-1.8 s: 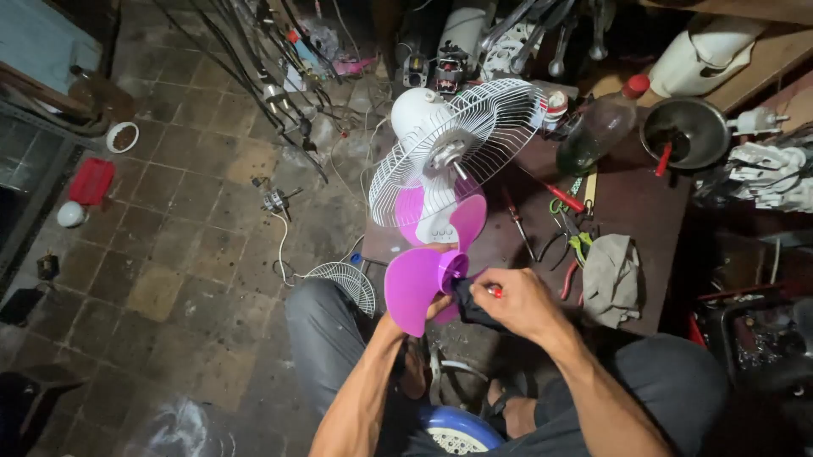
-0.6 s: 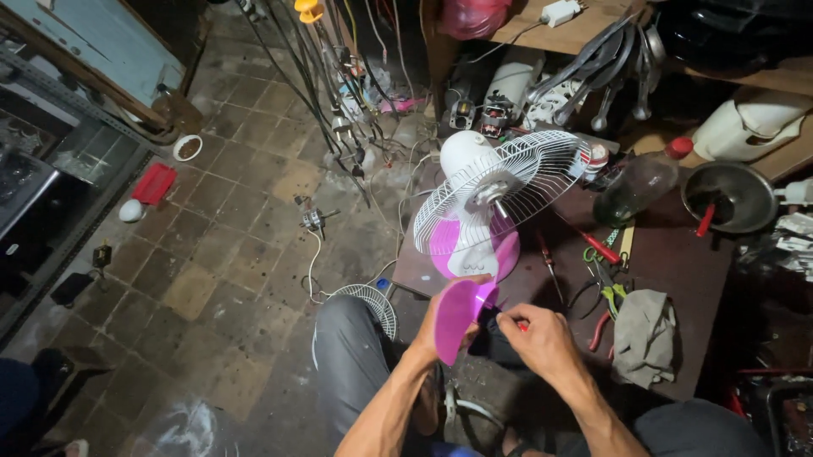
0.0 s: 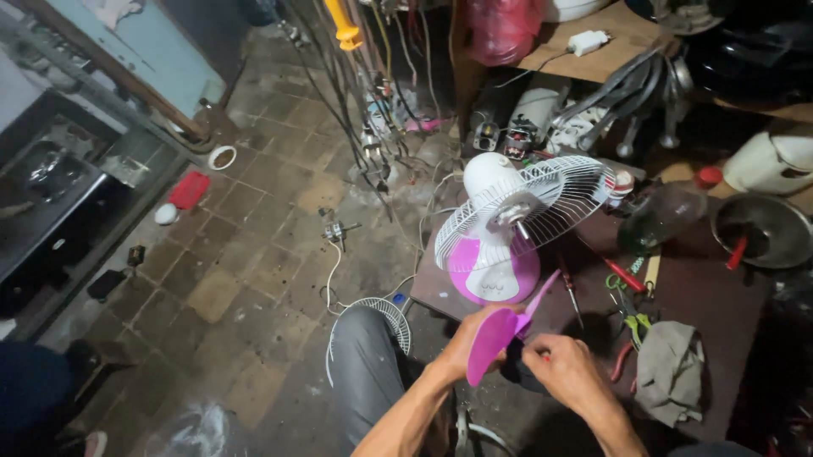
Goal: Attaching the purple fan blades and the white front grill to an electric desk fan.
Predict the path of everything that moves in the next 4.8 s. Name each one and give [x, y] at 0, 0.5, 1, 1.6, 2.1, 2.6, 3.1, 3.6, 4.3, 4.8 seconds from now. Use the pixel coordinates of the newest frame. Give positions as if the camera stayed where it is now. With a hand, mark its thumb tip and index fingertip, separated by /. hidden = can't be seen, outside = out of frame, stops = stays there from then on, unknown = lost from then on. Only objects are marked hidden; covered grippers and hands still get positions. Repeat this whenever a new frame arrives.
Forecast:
purple fan blades: [508, 328] [506, 329] [508, 334] [507, 329] [515, 328] [505, 321] [518, 326] [496, 318] [514, 332] [488, 333]
black cloth: [518, 362] [531, 368] [528, 368] [527, 366] [542, 373] [536, 365] [552, 382] [547, 364] [527, 354] [548, 361]
small red-handled screwdriver: [542, 355] [546, 354] [550, 353] [551, 354] hidden hidden hidden [583, 354] [584, 364] [585, 372]
left hand: [512, 353]/[518, 310] [504, 347]/[509, 306] [517, 361]/[518, 315] [518, 353]/[518, 313] [521, 349]/[525, 309] [516, 348]/[514, 300] [521, 346]/[529, 307] [505, 346]/[492, 292] [521, 349]/[527, 312] [494, 319]/[480, 302]
right hand: [529, 355]/[525, 359] [530, 348]/[531, 355] [531, 352]/[532, 362] [533, 353]/[535, 362] [541, 355]/[543, 366] [533, 339]/[532, 342] [544, 353]/[543, 359] [552, 353]/[549, 352] [525, 354]/[531, 371] [563, 363]/[559, 374]

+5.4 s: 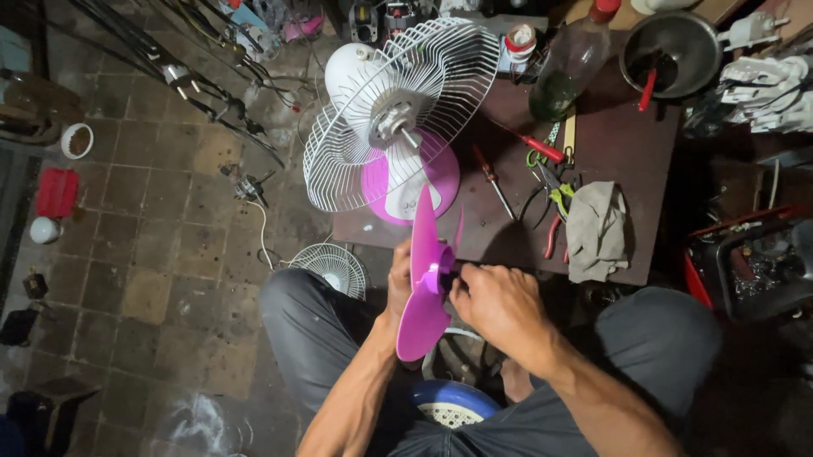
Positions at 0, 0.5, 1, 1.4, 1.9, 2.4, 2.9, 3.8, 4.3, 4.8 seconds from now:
purple fan blades: [432, 273] [421, 257] [426, 273] [441, 274] [407, 268] [413, 279] [424, 285] [407, 277] [411, 280] [438, 278]
black cloth: [455, 279] [483, 292] [451, 286] [461, 282] [483, 277] [497, 295] [467, 293] [501, 281] [453, 292] [458, 292]
small red-handled screwdriver: hidden hidden hidden hidden [524, 282] [545, 282] [503, 294] [537, 276] hidden hidden
left hand: [455, 270]/[437, 262] [446, 265]/[426, 254] [443, 280]/[426, 264] [454, 273]/[435, 261] [427, 295]/[402, 257] [408, 302]/[400, 271] [445, 303]/[434, 295] [436, 307]/[421, 289] [436, 312]/[423, 296] [450, 282]/[438, 267]
right hand: [454, 286]/[470, 291] [484, 275]/[480, 279] [456, 285]/[473, 295] [482, 291]/[487, 291] [500, 276]/[505, 276] [510, 282]/[508, 287] [477, 293]/[478, 295] [510, 267]/[509, 273] [467, 303]/[469, 293] [456, 299]/[472, 311]

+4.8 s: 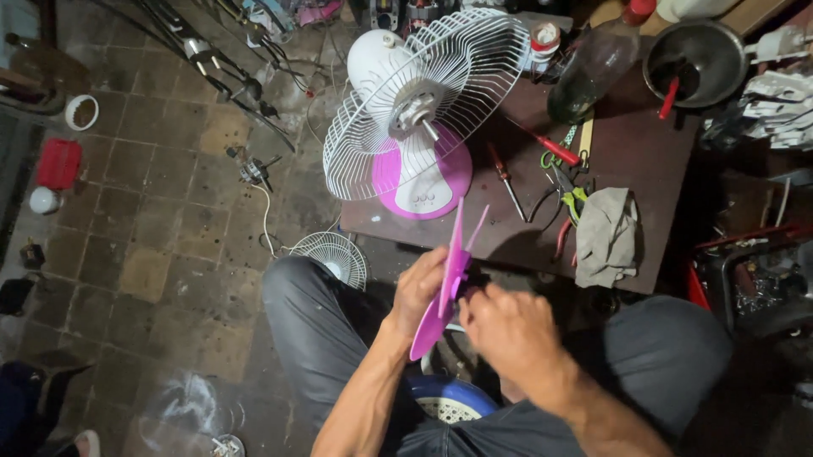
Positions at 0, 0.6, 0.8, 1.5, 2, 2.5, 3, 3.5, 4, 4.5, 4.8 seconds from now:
purple fan blades: [448, 277] [447, 269] [442, 261] [430, 291] [475, 296] [473, 288] [431, 284] [420, 300] [413, 285] [428, 292] [433, 283]
black cloth: [467, 292] [495, 301] [516, 291] [548, 233] [550, 250] [551, 267] [547, 244] [542, 219] [537, 288] [459, 290] [458, 278]
small red-handled screwdriver: hidden [532, 290] [547, 277] [586, 241] hidden hidden hidden hidden hidden hidden hidden
left hand: [460, 281]/[449, 265] [459, 270]/[451, 257] [486, 278]/[436, 247] [453, 311]/[409, 264] [477, 318]/[476, 314] [473, 316]/[483, 296] [436, 300]/[445, 284] [426, 273]/[438, 253] [414, 290]/[422, 264] [469, 318]/[456, 275] [469, 308]/[453, 274]
right hand: [465, 298]/[480, 311] [506, 298]/[507, 297] [531, 280]/[527, 282] [570, 200]/[566, 203] [530, 217]/[522, 220] [544, 261]/[531, 256] [542, 248]/[544, 263] [581, 223]/[579, 239] [524, 239]/[519, 232] [457, 281]/[472, 285] [460, 277]/[477, 284]

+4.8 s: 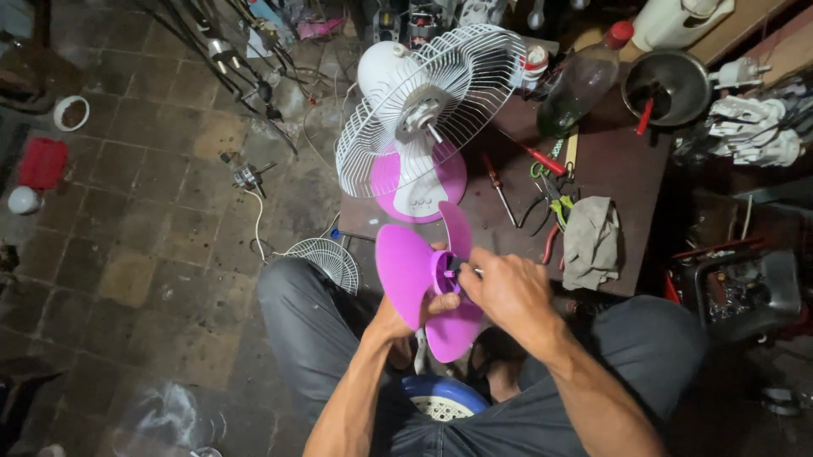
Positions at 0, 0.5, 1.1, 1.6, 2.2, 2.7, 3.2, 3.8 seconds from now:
purple fan blades: [437, 274] [433, 281] [434, 300] [434, 293] [433, 271] [425, 272] [429, 266] [419, 273]
black cloth: [459, 273] [473, 289] [458, 301] [456, 293] [459, 259] [554, 184] [583, 191] [621, 161]
small red-handled screwdriver: hidden [499, 281] [488, 285] [480, 289] hidden hidden hidden hidden
left hand: [472, 296]/[456, 267] [427, 274]/[443, 280] [426, 272]/[441, 289] [452, 281]/[449, 294] [451, 266]/[444, 257] [404, 264]/[425, 258] [443, 277]/[427, 243] [423, 288]/[404, 246]
right hand: [461, 272]/[476, 280] [482, 276]/[492, 280] [456, 301]/[472, 304] [465, 290]/[479, 291] [465, 266]/[475, 279] [588, 199]/[583, 208] [628, 176]/[625, 184] [628, 167]/[637, 184]

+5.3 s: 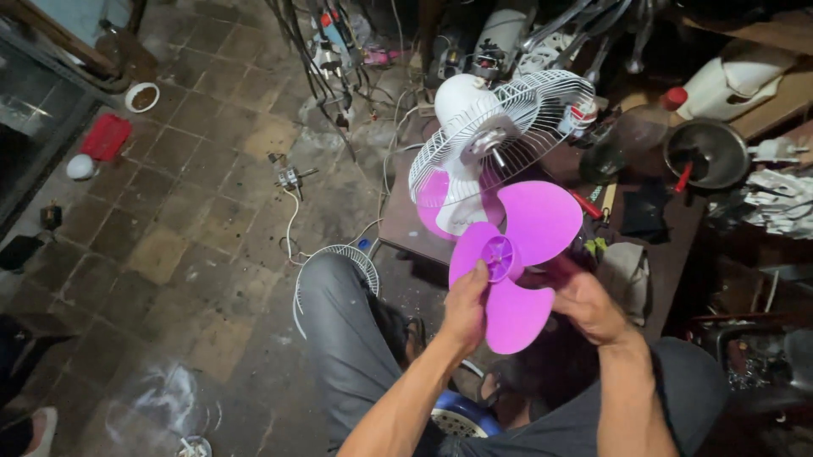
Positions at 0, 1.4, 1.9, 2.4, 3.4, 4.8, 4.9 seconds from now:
purple fan blades: [503, 259] [595, 214] [593, 211] [572, 194] [537, 184] [527, 186] [528, 182]
white and purple desk fan: [480, 147] [472, 151] [467, 154] [467, 181] [484, 175] stops
left hand: [483, 261]/[502, 272] [452, 148]/[453, 133] [471, 174]/[469, 161] [471, 201]/[470, 191] [409, 121]/[426, 117] [435, 116]/[445, 121] [428, 105]/[441, 115]
right hand: [534, 294]/[524, 250] [576, 228]/[565, 213] [592, 214]/[578, 201] [588, 196]/[573, 185] [534, 195]/[533, 177] [518, 208]/[539, 171] [587, 200]/[563, 192]

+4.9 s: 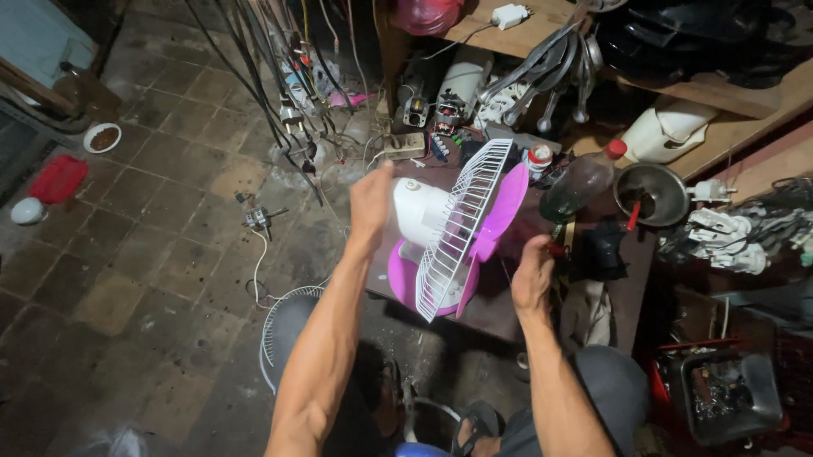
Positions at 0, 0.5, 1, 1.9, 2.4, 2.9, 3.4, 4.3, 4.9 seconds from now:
white power cord: hidden hidden hidden hidden [369, 231] [369, 231] [363, 230] [364, 270] [301, 299]
left hand: [390, 164]/[404, 171] [405, 148]/[420, 175] [409, 146]/[415, 177] [412, 148]/[426, 180] [376, 257]/[383, 245] [431, 271]/[413, 242] [343, 236]/[344, 216] [351, 224]/[363, 238] [299, 303]/[318, 300]
right hand: [547, 249]/[526, 239] [536, 203]/[526, 176] [538, 194]/[528, 174] [536, 184]/[521, 165] [562, 236]/[561, 236] [500, 280]/[505, 268] [453, 336]/[458, 307] [358, 306]/[355, 310] [338, 331]/[322, 322]

